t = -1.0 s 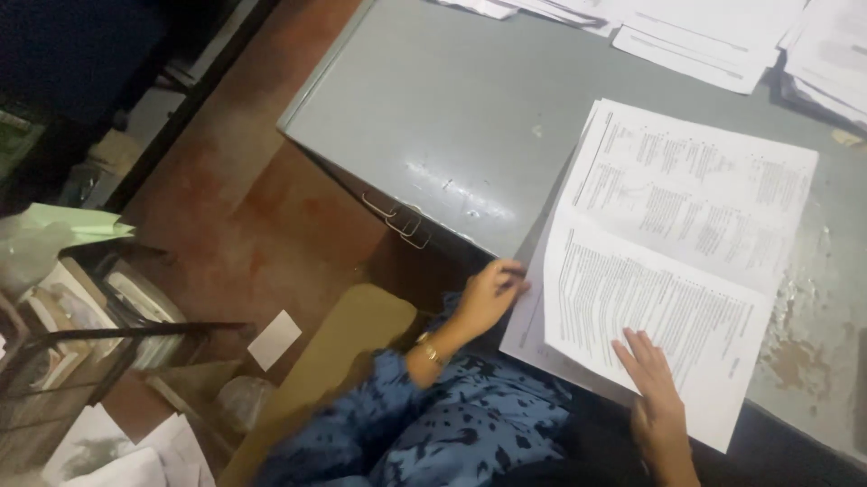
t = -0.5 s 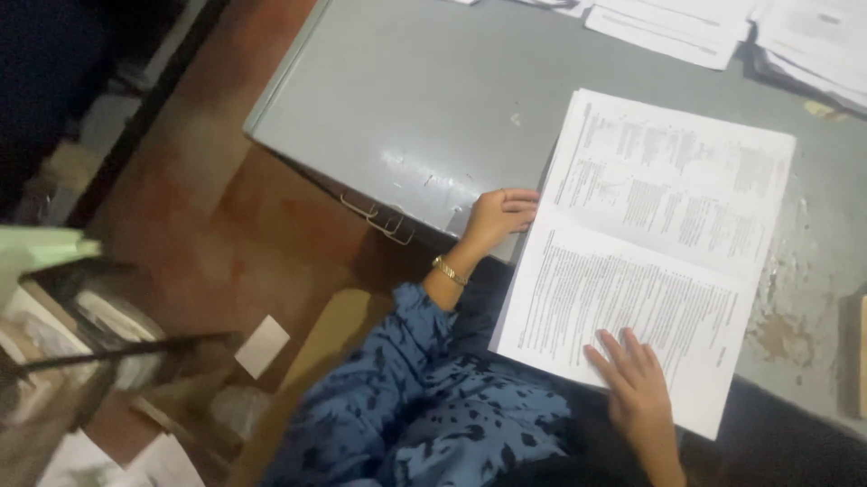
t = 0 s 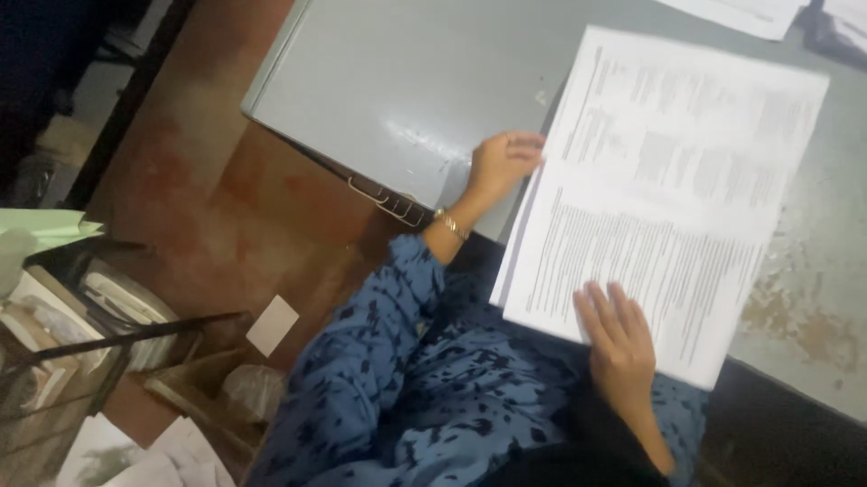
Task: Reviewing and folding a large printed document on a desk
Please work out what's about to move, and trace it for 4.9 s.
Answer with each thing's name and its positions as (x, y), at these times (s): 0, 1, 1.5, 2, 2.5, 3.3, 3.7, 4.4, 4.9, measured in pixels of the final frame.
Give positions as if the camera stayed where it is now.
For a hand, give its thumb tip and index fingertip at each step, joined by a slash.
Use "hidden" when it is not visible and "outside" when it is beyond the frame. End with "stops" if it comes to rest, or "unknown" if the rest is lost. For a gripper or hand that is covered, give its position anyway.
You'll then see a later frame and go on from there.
large printed paper document: (664, 206) (618, 152) (612, 155) (616, 157) (611, 155) stops
left hand: (540, 165)/(542, 147) (516, 141)/(522, 119) (514, 134)/(524, 124) (523, 143)/(523, 123) (517, 127)/(522, 123) (514, 128)/(520, 127) (515, 130)/(519, 127) (518, 135)/(521, 127) (520, 142)/(522, 128)
right hand: (610, 330)/(579, 298) (558, 275)/(533, 254) (560, 277)/(532, 256) (566, 281)/(535, 257) (573, 281)/(537, 258) (580, 288)/(541, 256) (582, 289)/(543, 258) (576, 281)/(540, 258) (568, 276)/(539, 260)

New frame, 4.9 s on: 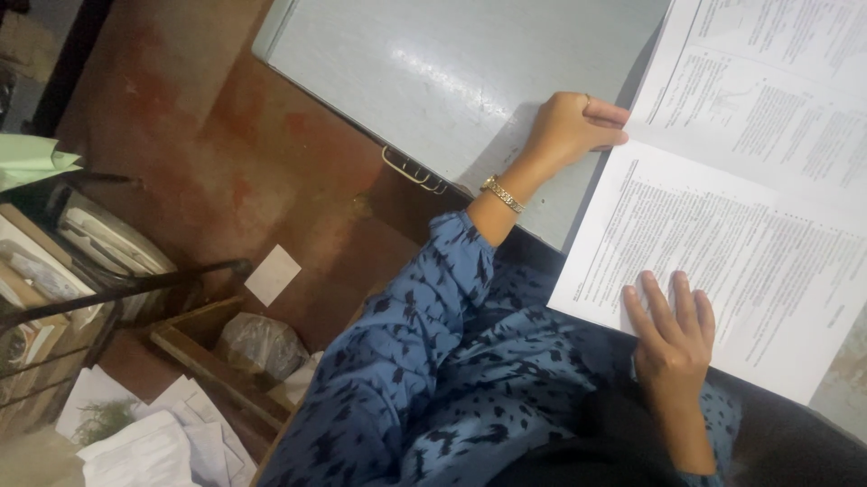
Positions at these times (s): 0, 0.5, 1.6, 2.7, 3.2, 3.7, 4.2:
large printed paper document: (753, 179) (752, 181) (758, 179) (760, 179) (762, 178) (781, 186) (764, 194)
right hand: (665, 318)/(628, 292) (663, 318)/(628, 293) (636, 315)/(624, 293) (638, 317)/(624, 297) (640, 319)/(625, 299) (610, 342)/(634, 293) (660, 211)/(653, 167)

